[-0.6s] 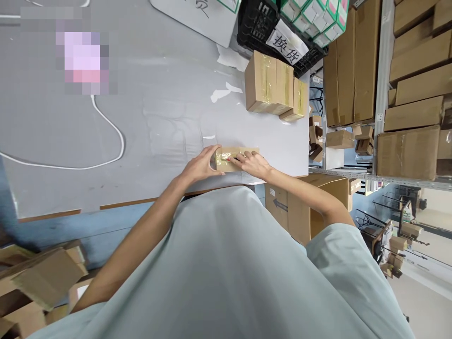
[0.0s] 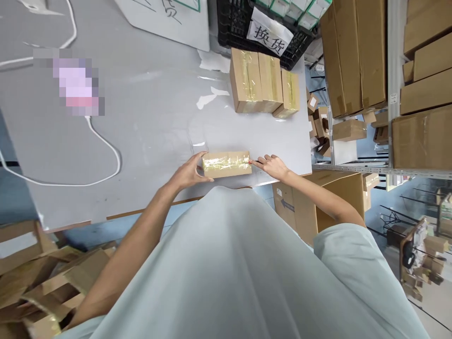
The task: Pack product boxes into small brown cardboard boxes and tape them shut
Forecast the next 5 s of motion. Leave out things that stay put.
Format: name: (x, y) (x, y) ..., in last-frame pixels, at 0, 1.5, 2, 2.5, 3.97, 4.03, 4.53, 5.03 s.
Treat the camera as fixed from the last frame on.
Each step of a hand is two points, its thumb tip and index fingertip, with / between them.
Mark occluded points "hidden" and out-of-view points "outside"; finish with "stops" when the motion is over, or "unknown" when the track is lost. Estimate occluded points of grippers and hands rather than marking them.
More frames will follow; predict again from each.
red and black utility knife: (256, 163) (258, 160) (267, 159) (247, 158) (215, 173) (214, 174) (213, 176) (217, 176)
left hand: (215, 181)/(208, 153) (208, 180)/(198, 154) unknown
right hand: (263, 164)/(250, 162) (265, 165)/(252, 162) (265, 164)/(265, 163) (238, 164)/(240, 154) (221, 185)/(218, 170) (221, 186)/(218, 171) (219, 188)/(219, 176) unknown

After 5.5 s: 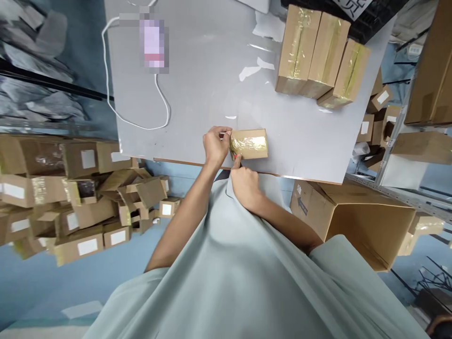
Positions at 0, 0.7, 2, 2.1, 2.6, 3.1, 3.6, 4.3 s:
small taped brown cardboard box: (249, 144) (251, 157) (248, 146) (248, 146) (248, 147) (248, 146) (245, 146) (251, 151)
red and black utility knife: (235, 156) (227, 163) (273, 153) (270, 155) (266, 155) (260, 156) (258, 153) (265, 179)
left hand: (227, 133)/(232, 131) (240, 141)/(244, 139) (256, 163)/(261, 145) (256, 163)/(262, 145) (254, 162)/(262, 144) (256, 161)/(264, 145) (258, 162)/(266, 145) (255, 164)/(265, 149)
right hand: (239, 175)/(240, 158) (232, 173)/(233, 161) (268, 156)/(276, 145) (266, 160)/(273, 147) (264, 166)/(271, 150) (259, 168)/(267, 145) (258, 167)/(266, 142) (264, 189)/(271, 177)

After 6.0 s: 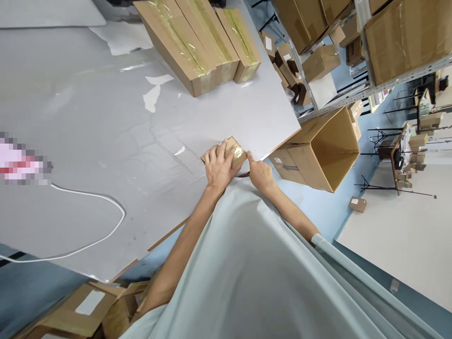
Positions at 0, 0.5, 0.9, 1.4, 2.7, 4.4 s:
small taped brown cardboard box: (227, 154) (225, 156) (225, 155) (226, 157) (228, 152) (209, 169)
red and black utility knife: (248, 154) (245, 153) (247, 155) (249, 155) (250, 154) (231, 149)
left hand: (239, 162)/(237, 146) (238, 163)/(233, 147) (238, 164)/(231, 149) (238, 164)/(228, 149) (246, 158)/(234, 142) (205, 185)/(185, 182)
right hand: (254, 167)/(248, 146) (252, 162)/(246, 147) (255, 163)/(249, 151) (254, 161)/(247, 149) (252, 164)/(242, 145) (227, 156)/(230, 158)

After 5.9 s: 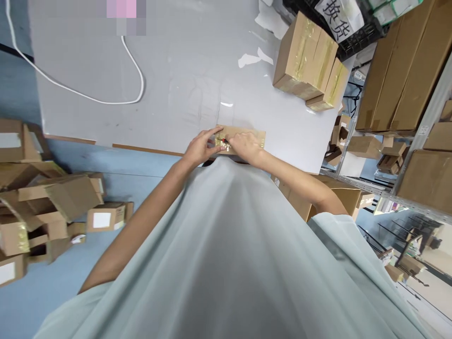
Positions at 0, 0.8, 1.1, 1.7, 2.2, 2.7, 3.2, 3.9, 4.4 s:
small taped brown cardboard box: (240, 140) (231, 143) (228, 143) (254, 139) (255, 140) (254, 141) (255, 140) (255, 144) (255, 144)
red and black utility knife: (225, 140) (276, 151) (266, 142) (276, 142) (250, 150) (245, 147) (243, 143) (240, 152) (241, 151)
left hand: (226, 148)/(222, 128) (218, 145)/(208, 127) (213, 144)/(200, 125) unknown
right hand: (233, 142)/(228, 140) (277, 153)/(271, 153) (261, 143)/(261, 151) (270, 145)/(272, 138) (250, 155)/(252, 142) (245, 154)/(248, 140) (243, 152)/(248, 139) (242, 165)/(246, 151) (241, 167)/(245, 152)

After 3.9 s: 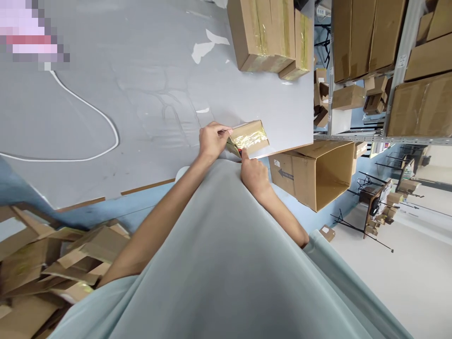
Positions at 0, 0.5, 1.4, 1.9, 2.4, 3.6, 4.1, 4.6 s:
red and black utility knife: (239, 153) (239, 151) (239, 147) (235, 145) (239, 152) (267, 133) (270, 137) hidden
left hand: (229, 131)/(233, 132) (229, 131)/(232, 132) (232, 130)/(232, 132) (229, 130)/(231, 131) (228, 131)/(230, 132) (257, 149)/(260, 138) (260, 152)/(263, 141) (259, 153)/(262, 143)
right hand: (247, 164)/(244, 149) (247, 165)/(243, 151) (247, 157)/(244, 142) (245, 159)/(241, 142) (248, 168)/(243, 152) (271, 147)/(268, 124) (272, 151)/(271, 135) unknown

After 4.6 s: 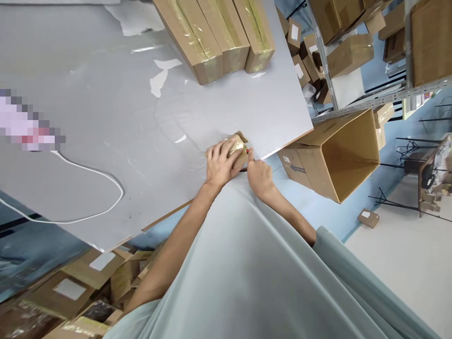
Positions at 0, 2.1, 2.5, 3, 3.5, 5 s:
small taped brown cardboard box: (231, 152) (236, 143) (213, 148) (206, 153) (207, 152) (211, 157)
left hand: (243, 162)/(243, 150) (222, 157)/(217, 151) (189, 159)/(183, 153) (188, 167)/(180, 163) (204, 169)/(187, 155) (204, 157)/(207, 146)

